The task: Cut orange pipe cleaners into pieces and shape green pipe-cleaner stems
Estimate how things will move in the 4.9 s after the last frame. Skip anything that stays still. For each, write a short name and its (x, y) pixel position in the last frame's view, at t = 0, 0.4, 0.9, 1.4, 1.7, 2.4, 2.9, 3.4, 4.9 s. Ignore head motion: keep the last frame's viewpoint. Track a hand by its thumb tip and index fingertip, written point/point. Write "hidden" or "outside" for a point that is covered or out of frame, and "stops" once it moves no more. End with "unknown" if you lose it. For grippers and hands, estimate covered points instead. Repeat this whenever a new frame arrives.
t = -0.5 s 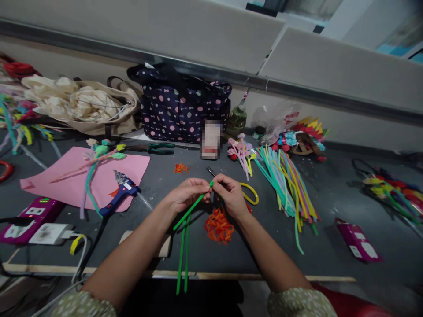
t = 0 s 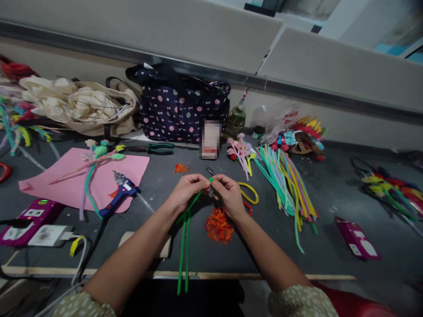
green pipe cleaner: (196, 199) (202, 195) (200, 202) (201, 203) (201, 204) (197, 199) (204, 192) (195, 206) (194, 209)
left hand: (212, 184)/(208, 186) (211, 183)/(209, 187) (212, 184)/(213, 191) (211, 185)/(211, 190) (211, 187)/(210, 192) (212, 184)/(207, 187) (211, 183)/(209, 188) (212, 187)/(213, 192) (214, 191)/(212, 196)

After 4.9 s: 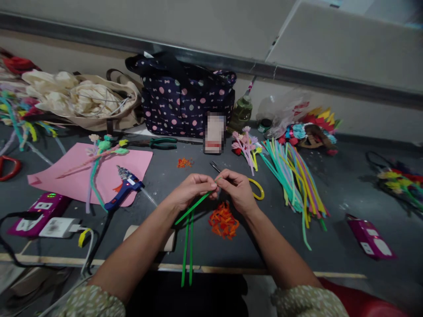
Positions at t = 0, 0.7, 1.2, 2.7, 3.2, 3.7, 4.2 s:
green pipe cleaner: (198, 203) (197, 202) (196, 206) (203, 200) (202, 196) (205, 197) (206, 197)
left hand: (218, 186)/(216, 191) (217, 181)/(219, 188) (217, 187)/(216, 194) (215, 179)/(215, 183) (213, 178)/(213, 181) (211, 182)/(214, 184) (214, 183)/(215, 186)

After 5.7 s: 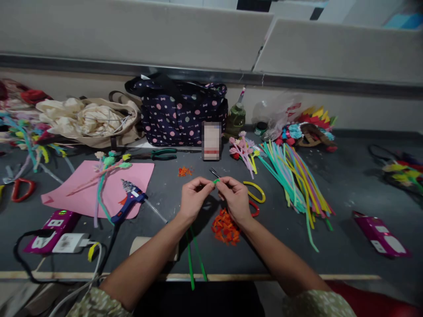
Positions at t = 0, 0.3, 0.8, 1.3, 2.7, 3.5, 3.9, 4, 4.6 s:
green pipe cleaner: (211, 186) (214, 186) (205, 200) (200, 206) (205, 205) (238, 196) (236, 189) (236, 189) (240, 182)
left hand: (214, 184)/(213, 186) (218, 185)/(216, 187) (217, 185)/(216, 189) (214, 188)/(215, 190) (216, 187)/(215, 193) (208, 179)/(207, 179) (210, 181)/(212, 180) (211, 182)/(213, 182) (213, 183)/(209, 189)

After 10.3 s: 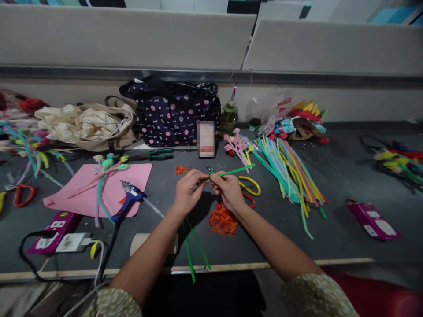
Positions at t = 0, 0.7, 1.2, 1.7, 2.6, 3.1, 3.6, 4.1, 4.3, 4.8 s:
green pipe cleaner: (231, 173) (237, 179) (231, 172) (234, 171) (228, 172) (233, 171) stops

